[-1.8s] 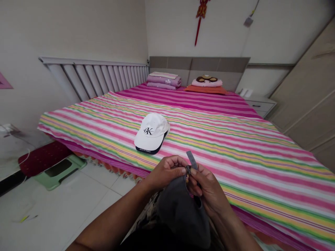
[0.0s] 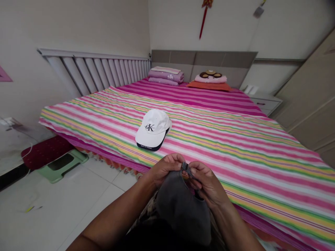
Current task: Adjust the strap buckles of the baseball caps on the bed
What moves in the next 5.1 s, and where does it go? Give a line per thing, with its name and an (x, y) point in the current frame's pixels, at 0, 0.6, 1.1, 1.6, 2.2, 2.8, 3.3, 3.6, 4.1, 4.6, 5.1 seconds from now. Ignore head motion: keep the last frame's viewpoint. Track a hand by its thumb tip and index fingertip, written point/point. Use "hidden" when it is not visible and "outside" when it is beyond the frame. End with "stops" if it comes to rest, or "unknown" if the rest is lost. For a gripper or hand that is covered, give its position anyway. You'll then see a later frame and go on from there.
left hand: (183, 166)/(183, 163) (177, 168)/(180, 163) (178, 168)/(184, 163) (179, 170)/(183, 163) (181, 173)/(185, 166) (182, 171)/(185, 165) (183, 171)/(187, 170) (185, 173)/(190, 172) (186, 178)/(191, 174) (187, 178)/(188, 178) (187, 176)/(187, 176)
right hand: (191, 168)/(189, 168) (188, 172)/(186, 178) (187, 171)/(189, 179) (187, 168)/(189, 176) (186, 170)/(186, 176) (187, 170)/(187, 175) (193, 164)/(189, 166) (187, 168)/(186, 171) (193, 164)/(189, 165) (196, 169)/(197, 173) (194, 177)/(199, 181)

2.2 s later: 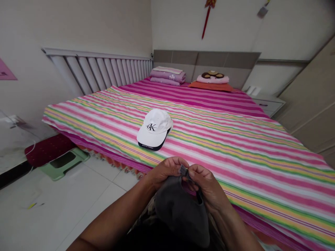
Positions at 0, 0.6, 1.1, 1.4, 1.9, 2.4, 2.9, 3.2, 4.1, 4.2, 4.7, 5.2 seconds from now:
left hand: (183, 173)/(187, 166) (184, 171)/(186, 165) (184, 171)/(189, 170) (187, 173)/(192, 172) (188, 178)/(192, 174) (189, 178)/(189, 178) (189, 176)/(189, 176) (189, 177)/(188, 177) (186, 176)/(186, 176) (186, 176)/(186, 176) (185, 177)/(186, 176) (186, 171)/(185, 171)
right hand: (188, 170)/(188, 176) (189, 170)/(188, 175) (195, 164)/(190, 166) (189, 168)/(187, 171) (195, 164)/(191, 165) (199, 169)/(199, 173) (196, 178)/(201, 181) (196, 179)/(202, 182) (195, 176)/(191, 173) (194, 177)/(192, 176) (194, 177)/(194, 179) (191, 177)/(193, 168)

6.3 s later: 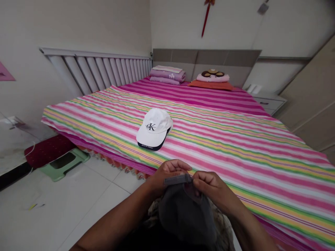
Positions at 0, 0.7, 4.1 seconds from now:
gray baseball cap with Always lettering: (186, 212) (196, 208) (233, 196)
left hand: (186, 173)/(188, 169) (202, 190)/(207, 176) (214, 166)/(220, 165)
right hand: (191, 179)/(194, 189) (207, 176)/(210, 185) (277, 217)/(248, 205)

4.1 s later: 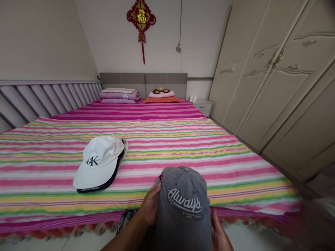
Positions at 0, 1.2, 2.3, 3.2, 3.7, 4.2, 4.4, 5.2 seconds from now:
gray baseball cap with Always lettering: (184, 208) (209, 158) (205, 162) stops
left hand: (164, 183)/(170, 179) (198, 164)/(198, 160) (193, 151)/(194, 151) (194, 156)/(192, 151) (194, 157)/(190, 150) (162, 178)/(159, 174) (134, 189)/(133, 185) (91, 193)/(91, 190)
right hand: (214, 211)/(197, 209) (222, 167)/(223, 167) (201, 146)/(203, 147) (204, 140)/(203, 142) (203, 138)/(201, 139) (199, 168)/(196, 171) (179, 205)/(178, 209) (152, 221)/(152, 228)

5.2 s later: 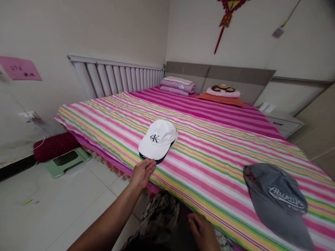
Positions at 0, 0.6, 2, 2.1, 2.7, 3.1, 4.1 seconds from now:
white CK baseball cap: (158, 138) (159, 132) (198, 210) (198, 214) (200, 235) (198, 232) (189, 238)
left hand: (150, 161)/(151, 159) (152, 143)/(151, 143) (172, 184)/(181, 178) (173, 186)/(181, 181) (167, 201)/(180, 196) (180, 185)/(184, 187) (202, 211)/(206, 198)
right hand: (190, 217)/(187, 223) (190, 221)/(188, 228) (237, 213)/(217, 212) (236, 214)/(219, 213) (235, 218)/(223, 214) (253, 232)/(226, 220) (239, 211)/(228, 215)

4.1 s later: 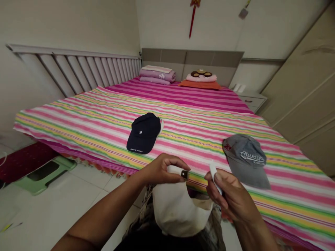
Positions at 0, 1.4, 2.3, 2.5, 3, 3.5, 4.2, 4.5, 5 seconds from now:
white CK baseball cap: (180, 206) (178, 212) (177, 209) (177, 207) (176, 207) (175, 207) (173, 209) stops
left hand: (185, 180)/(189, 170) (189, 193)/(190, 177) (182, 181)/(182, 172) (178, 176)/(179, 169) (178, 177)/(179, 168) (178, 179)/(178, 169) (176, 182)/(180, 172) (175, 184)/(180, 174) (177, 185)/(182, 174)
right hand: (213, 172)/(206, 178) (198, 176)/(200, 187) (196, 175)/(201, 186) (193, 179)/(200, 187) (190, 180)/(199, 188) (188, 180)/(196, 188) (185, 180)/(187, 189) (183, 182)/(187, 190) (182, 178)/(186, 187)

